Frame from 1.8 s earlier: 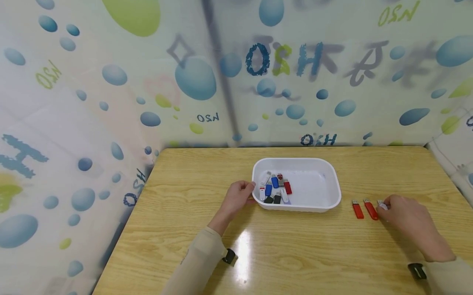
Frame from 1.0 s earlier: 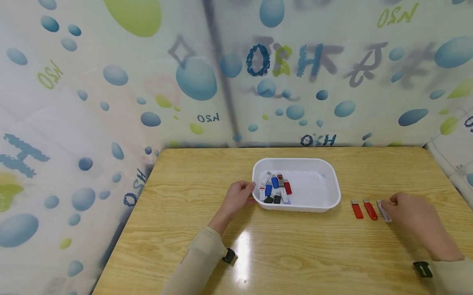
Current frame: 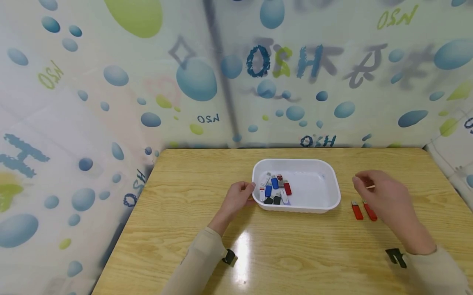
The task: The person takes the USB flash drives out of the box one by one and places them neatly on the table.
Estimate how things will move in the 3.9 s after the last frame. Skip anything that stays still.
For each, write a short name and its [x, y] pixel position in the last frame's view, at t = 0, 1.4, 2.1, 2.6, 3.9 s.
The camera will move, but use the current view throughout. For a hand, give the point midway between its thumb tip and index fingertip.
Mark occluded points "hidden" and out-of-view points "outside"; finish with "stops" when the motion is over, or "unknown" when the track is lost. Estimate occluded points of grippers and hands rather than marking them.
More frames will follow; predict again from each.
white and lavender USB flash drive: [285, 196] [285, 196] [284, 195] [284, 193] [293, 187]
right hand: [351, 180] [279, 192] [278, 197] [279, 195] [291, 191]

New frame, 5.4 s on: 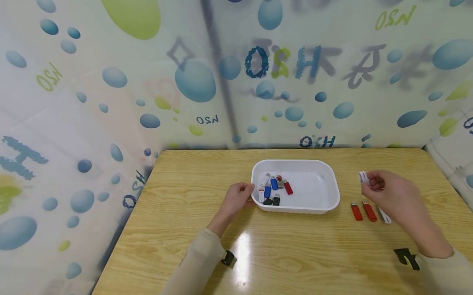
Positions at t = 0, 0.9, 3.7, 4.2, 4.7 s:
white and lavender USB flash drive: [365, 179] [394, 182] hidden hidden hidden
right hand: [360, 184] [394, 189] unknown

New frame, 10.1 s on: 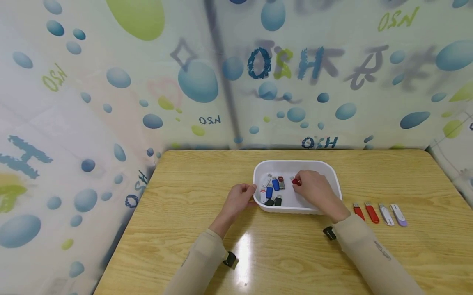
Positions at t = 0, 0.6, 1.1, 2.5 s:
dark red USB flash drive: [296, 181] [310, 183] [330, 182] [399, 184]
right hand: [292, 186] [304, 187] [324, 185] [394, 188]

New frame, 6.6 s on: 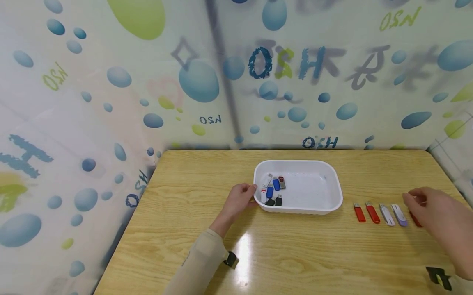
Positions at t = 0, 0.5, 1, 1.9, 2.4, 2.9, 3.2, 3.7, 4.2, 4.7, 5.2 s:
black USB flash drive: [279, 201] [279, 201] [279, 201] [279, 201] [279, 201] [279, 204] [281, 204] [284, 199] [287, 193] [290, 188] [312, 184]
right hand: [409, 196] [369, 189] [329, 185] [281, 191] [276, 197] [274, 199] [273, 197] [277, 198] [279, 199] [283, 191] [304, 187]

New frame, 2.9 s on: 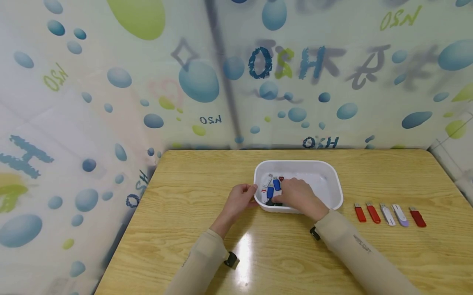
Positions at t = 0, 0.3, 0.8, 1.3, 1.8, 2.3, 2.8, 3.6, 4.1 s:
black USB flash drive: [279, 204] [281, 204] [284, 199] [287, 193] [290, 188] [312, 184] [340, 183] [405, 189] [427, 192]
right hand: [274, 199] [274, 197] [277, 198] [279, 199] [283, 191] [305, 187] [332, 187] [399, 192] [424, 194]

